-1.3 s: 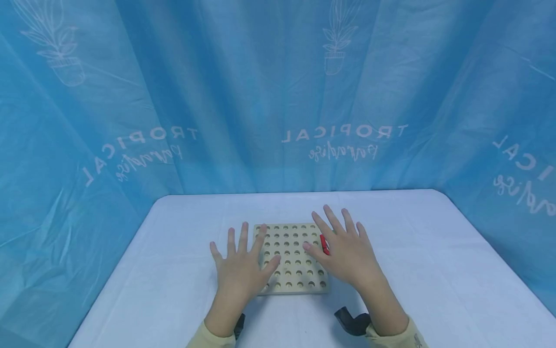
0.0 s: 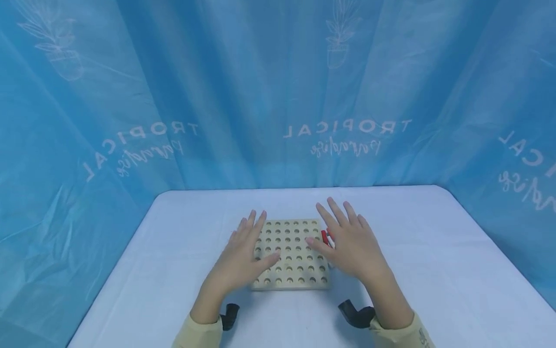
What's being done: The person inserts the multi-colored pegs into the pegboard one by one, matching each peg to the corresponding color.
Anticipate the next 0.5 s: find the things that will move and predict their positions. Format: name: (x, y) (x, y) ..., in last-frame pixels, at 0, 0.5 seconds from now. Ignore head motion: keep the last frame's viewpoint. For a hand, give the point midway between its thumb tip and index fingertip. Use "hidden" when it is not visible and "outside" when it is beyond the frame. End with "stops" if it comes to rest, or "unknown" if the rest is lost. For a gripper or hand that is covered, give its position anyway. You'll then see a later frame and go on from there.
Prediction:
left hand: (275, 232) (258, 244)

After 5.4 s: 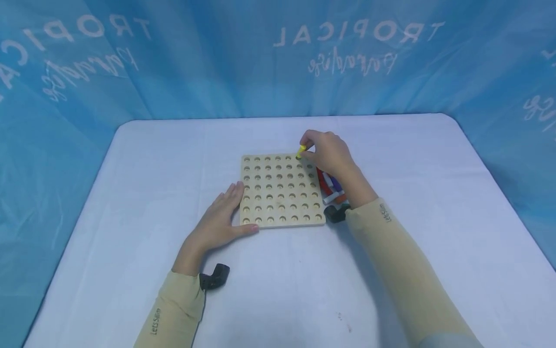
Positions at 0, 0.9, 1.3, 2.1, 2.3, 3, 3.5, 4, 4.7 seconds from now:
right hand: (303, 152) (300, 153) (300, 154) (334, 143) (342, 146) (349, 167) (347, 177) stops

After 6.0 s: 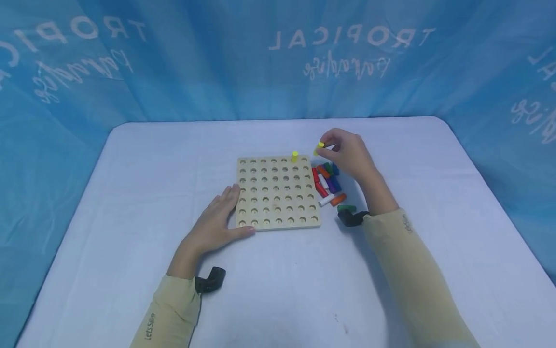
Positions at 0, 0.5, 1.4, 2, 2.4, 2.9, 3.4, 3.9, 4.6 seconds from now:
yellow peg: (319, 148) (307, 152) stops
right hand: (320, 148) (310, 153) (306, 158) (306, 157) (309, 158) (329, 148) (335, 155) (336, 161) (335, 164)

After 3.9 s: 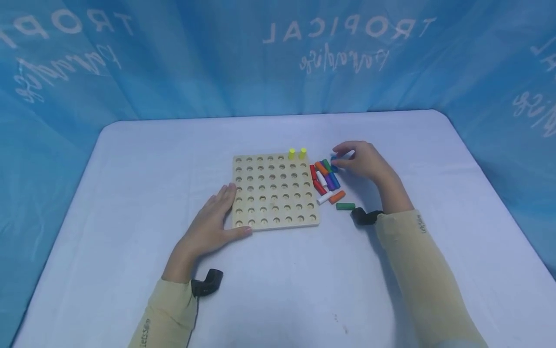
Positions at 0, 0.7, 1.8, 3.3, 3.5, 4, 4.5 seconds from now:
blue peg: (334, 161) (332, 159) (332, 160) (330, 149) (328, 148) (313, 148) (296, 157)
right hand: (334, 158) (333, 161) (333, 162) (331, 148) (329, 146) (315, 146) (299, 155)

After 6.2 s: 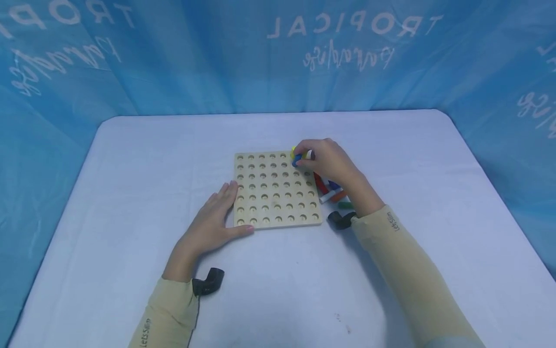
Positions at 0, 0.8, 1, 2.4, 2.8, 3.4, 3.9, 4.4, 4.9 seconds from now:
right hand: (296, 161) (295, 162) (297, 161) (337, 170) (339, 175) (341, 178) (342, 180) (341, 181) (342, 174)

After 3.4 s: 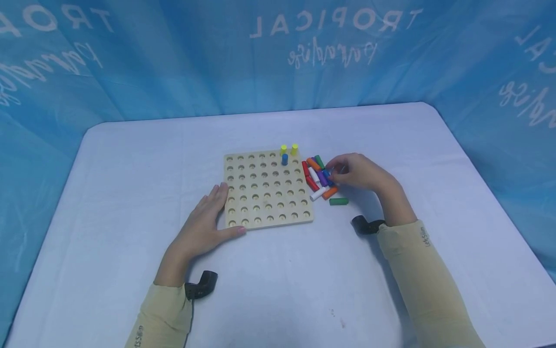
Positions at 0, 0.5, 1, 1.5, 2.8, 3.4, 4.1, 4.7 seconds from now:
blue peg: (328, 176) (328, 175) (328, 174) (329, 169) (307, 151) (298, 156) stops
right hand: (330, 175) (331, 177) (330, 178) (331, 171) (309, 153) (300, 155) (298, 158) (297, 160)

